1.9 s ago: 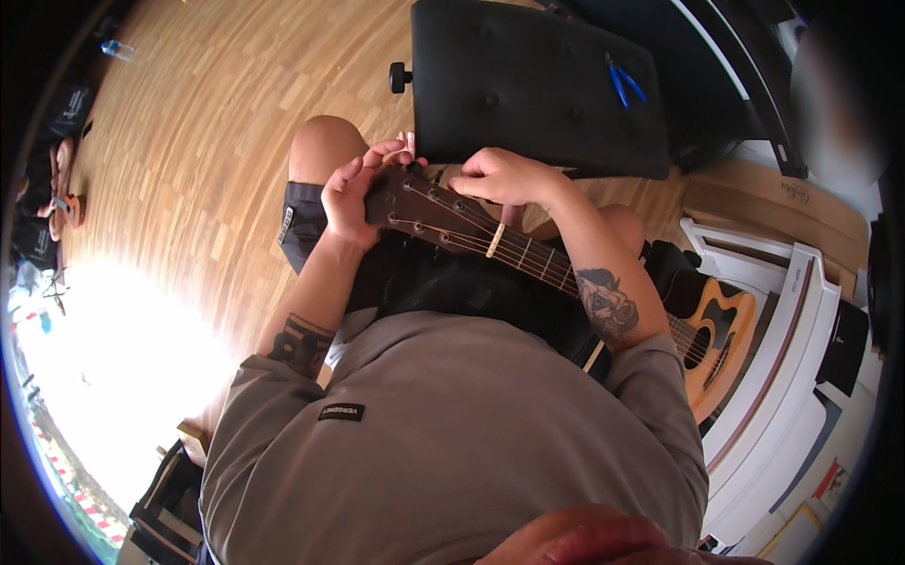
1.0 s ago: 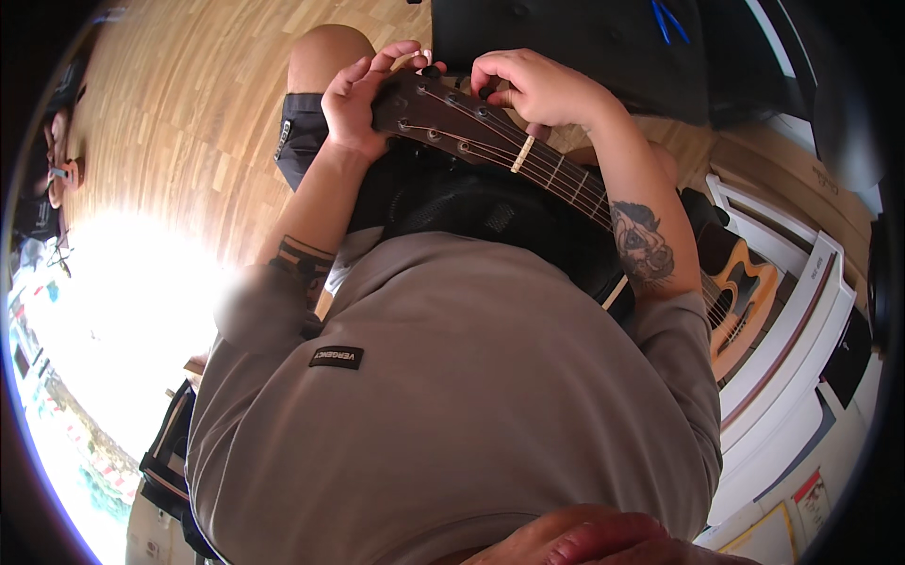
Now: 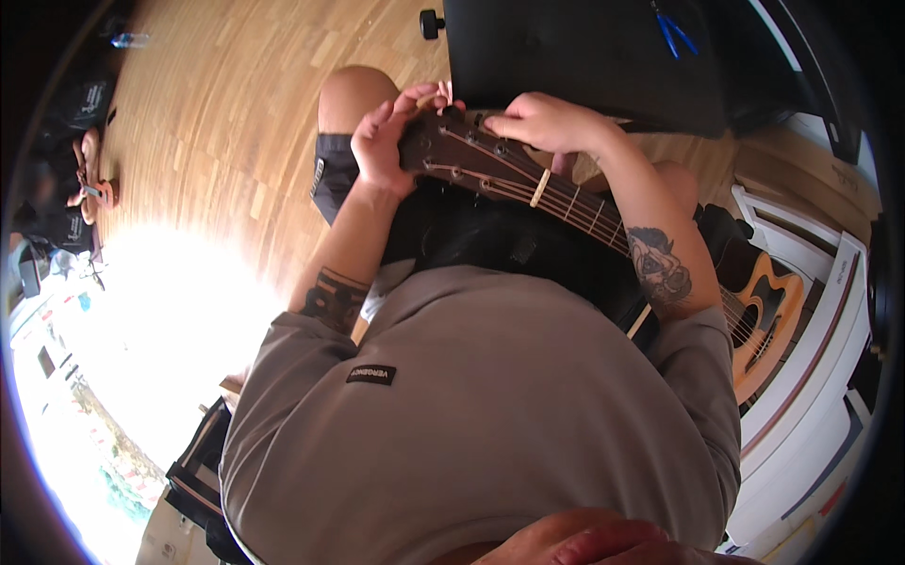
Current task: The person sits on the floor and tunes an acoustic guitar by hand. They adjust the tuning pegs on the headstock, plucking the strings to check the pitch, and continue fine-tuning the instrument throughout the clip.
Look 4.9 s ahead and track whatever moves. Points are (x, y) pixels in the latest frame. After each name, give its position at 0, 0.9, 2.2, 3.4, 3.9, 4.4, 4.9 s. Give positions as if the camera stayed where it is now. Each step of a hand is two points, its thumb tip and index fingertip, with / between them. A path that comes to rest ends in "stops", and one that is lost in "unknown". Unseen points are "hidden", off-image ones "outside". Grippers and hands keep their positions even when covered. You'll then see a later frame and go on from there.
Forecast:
right hand: (485, 124)/(500, 135) (489, 127)/(496, 136) (486, 130)/(496, 140) (507, 138)/(496, 139) (498, 115)/(519, 133) (515, 127)/(503, 136) (519, 135)/(512, 130)

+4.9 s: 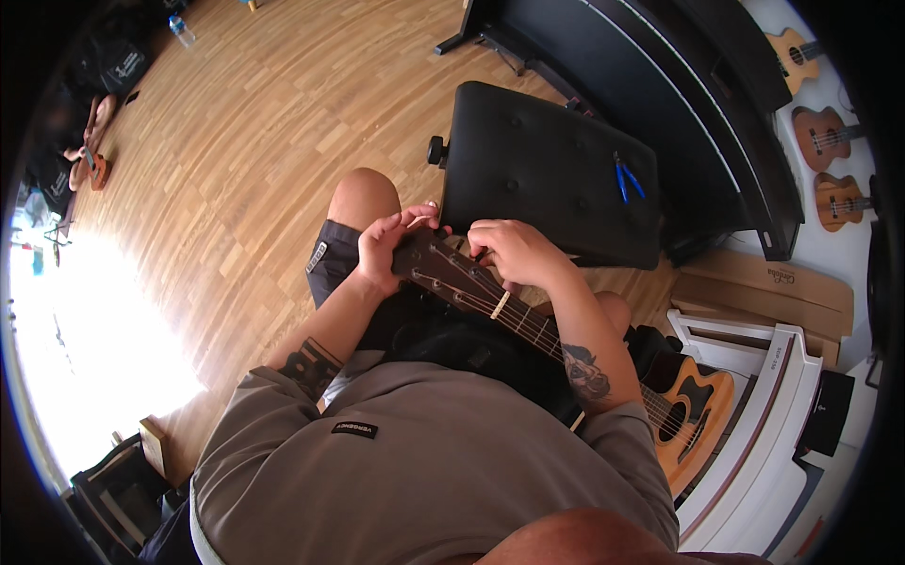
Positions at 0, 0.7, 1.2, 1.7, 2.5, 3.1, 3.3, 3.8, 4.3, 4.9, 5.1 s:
right hand: (489, 260)/(484, 256) (471, 253)/(477, 263) (480, 256)/(476, 253) (472, 253)/(488, 271) (495, 252)/(480, 251) (471, 252)/(485, 270) (472, 257)/(476, 267) (480, 263)/(466, 254) (488, 253)/(475, 254) (484, 254)/(475, 255) (480, 242)/(484, 249)

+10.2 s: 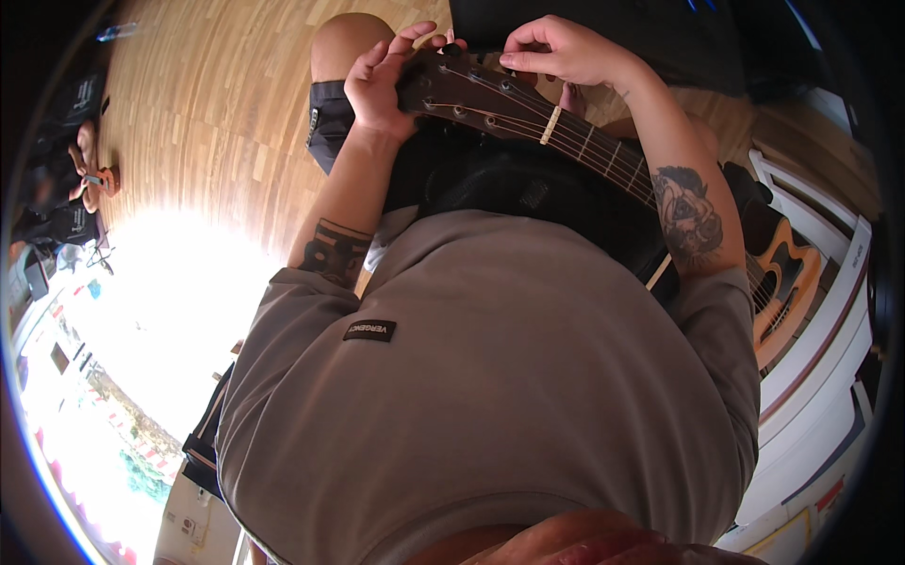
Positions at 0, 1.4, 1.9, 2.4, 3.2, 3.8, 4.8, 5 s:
acoustic guitar: (629, 171) (642, 192) (683, 215) stops
left hand: (378, 43)/(431, 26) (438, 36)/(469, 42) (520, 64)/(527, 70) (512, 70)/(523, 76) (502, 73)/(520, 79) (519, 66)/(514, 70) stops
right hand: (507, 66)/(506, 70) (578, 117)/(584, 113) (576, 117)/(585, 120) (573, 119)/(582, 125) (573, 125)/(590, 147) stops

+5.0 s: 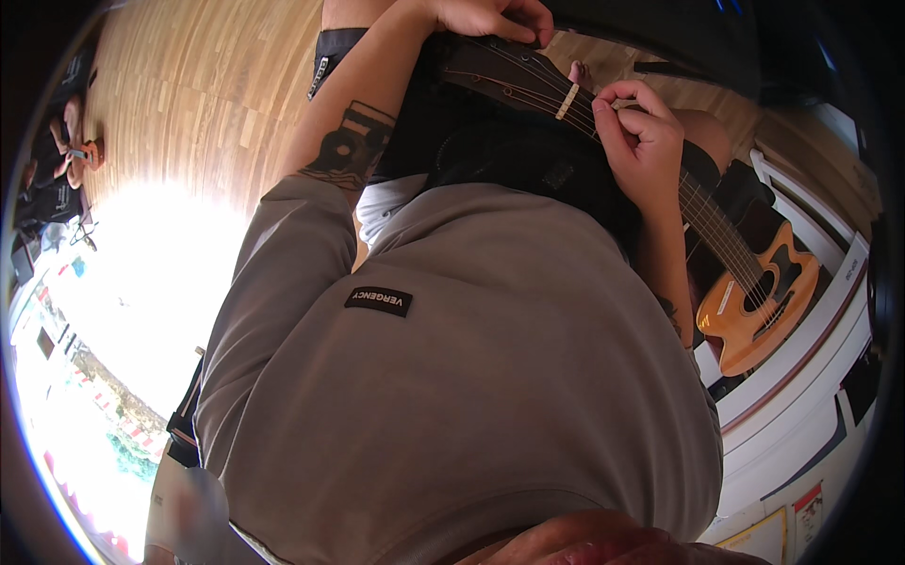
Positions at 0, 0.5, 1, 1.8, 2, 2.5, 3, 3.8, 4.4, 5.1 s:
left hand: (535, 42)/(532, 47) (537, 44)/(543, 46) (532, 43)/(529, 49) (533, 43)/(532, 44) (535, 46)/(524, 45) (520, 38)/(542, 45) (534, 46)/(516, 45) (545, 47)/(541, 44) (537, 45)/(513, 44) (540, 45)/(542, 48)

